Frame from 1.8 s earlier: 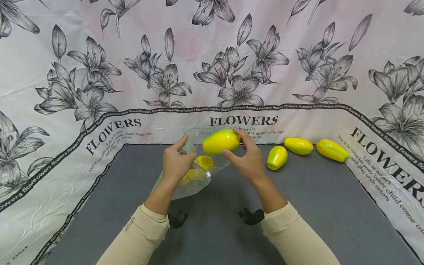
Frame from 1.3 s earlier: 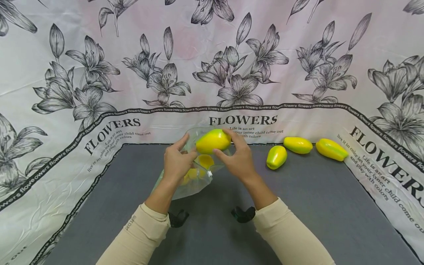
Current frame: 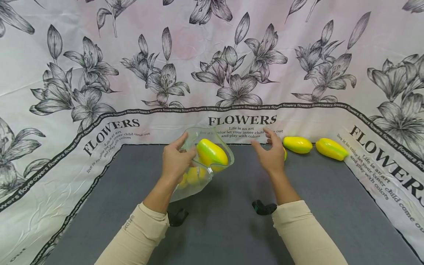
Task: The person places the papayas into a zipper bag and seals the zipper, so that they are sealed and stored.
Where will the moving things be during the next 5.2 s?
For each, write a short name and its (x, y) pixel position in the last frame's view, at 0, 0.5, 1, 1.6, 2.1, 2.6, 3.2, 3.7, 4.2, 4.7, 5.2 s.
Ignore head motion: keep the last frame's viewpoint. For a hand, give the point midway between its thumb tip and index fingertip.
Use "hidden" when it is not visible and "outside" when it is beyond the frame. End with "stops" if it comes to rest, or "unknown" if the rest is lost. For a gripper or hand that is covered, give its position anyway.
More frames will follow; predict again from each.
yellow-green papaya: (283, 155) (283, 155) (276, 155) (277, 155) (277, 154) (281, 159) (280, 150) (275, 144) (259, 144) (237, 149) (228, 149)
right hand: (260, 134) (273, 138) (280, 146) (279, 154) (281, 157) (290, 158) (295, 150) (293, 143) (275, 140) (254, 142) (243, 142)

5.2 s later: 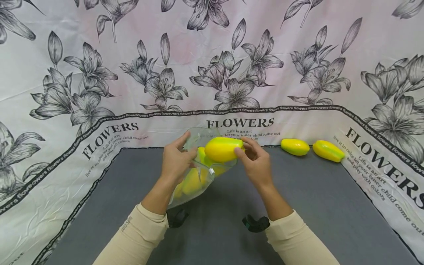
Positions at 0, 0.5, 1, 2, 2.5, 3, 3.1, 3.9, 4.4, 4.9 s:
yellow-green papaya: (224, 149) (217, 151) (210, 154) (215, 165) stops
right hand: (241, 144) (231, 144) (222, 147) (245, 142) (270, 138) (295, 139) (298, 140) (305, 149) stops

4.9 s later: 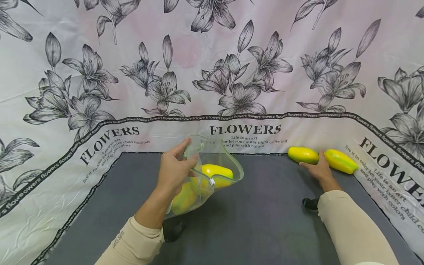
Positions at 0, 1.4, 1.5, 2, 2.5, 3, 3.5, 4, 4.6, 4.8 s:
yellow-green papaya: (303, 155) (304, 158) (303, 159) (303, 162) (302, 163) (296, 166) (288, 165) (276, 165) (251, 166) (247, 165)
left hand: (197, 146) (198, 147) (198, 147) (199, 147) (200, 148) (200, 148) (201, 149) (203, 150) stops
right hand: (313, 155) (312, 157) (312, 157) (314, 161) (313, 162) (309, 163) (302, 161) (290, 160) (267, 161) (262, 161)

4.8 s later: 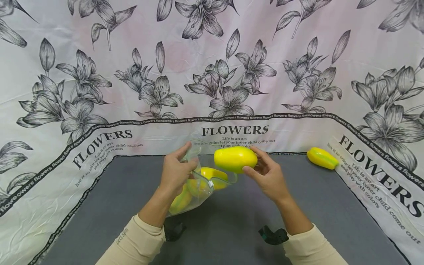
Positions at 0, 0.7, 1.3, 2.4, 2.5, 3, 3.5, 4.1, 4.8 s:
yellow-green papaya: (236, 159) (222, 156) (218, 156) (210, 161) stops
right hand: (251, 157) (235, 154) (231, 155) (223, 156) (226, 155) (250, 150) (265, 150) (282, 148) (313, 143)

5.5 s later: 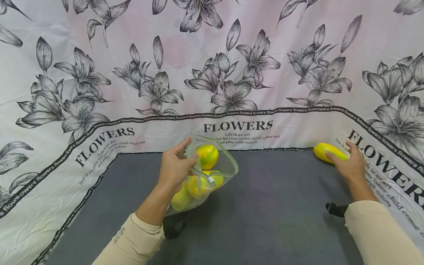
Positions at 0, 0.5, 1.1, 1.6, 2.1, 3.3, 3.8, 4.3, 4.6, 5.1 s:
yellow-green papaya: (330, 153) (331, 153) (327, 152) (326, 152) (330, 155) (328, 159) (319, 159) (300, 159) (289, 160) (263, 164)
right hand: (340, 146) (341, 152) (338, 156) (337, 157) (340, 157) (345, 161) (338, 162) (323, 162) (313, 161) (288, 162)

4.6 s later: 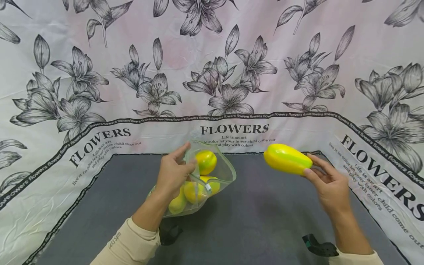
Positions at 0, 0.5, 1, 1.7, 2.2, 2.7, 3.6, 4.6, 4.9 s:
translucent zipper bag: (195, 178) (195, 180) (193, 181) (192, 183) (190, 184) (187, 184) (182, 187) (184, 188) (185, 191)
yellow-green papaya: (288, 160) (263, 162) (242, 165) (226, 169) (219, 171) (214, 171) (210, 174) (213, 179) (219, 184)
left hand: (196, 152) (197, 154) (198, 154) (200, 154) (201, 154) (202, 154) (207, 156) (209, 159) (211, 163)
right hand: (308, 163) (285, 164) (262, 164) (246, 166) (236, 167) (228, 168) (216, 171) (228, 172) (234, 172)

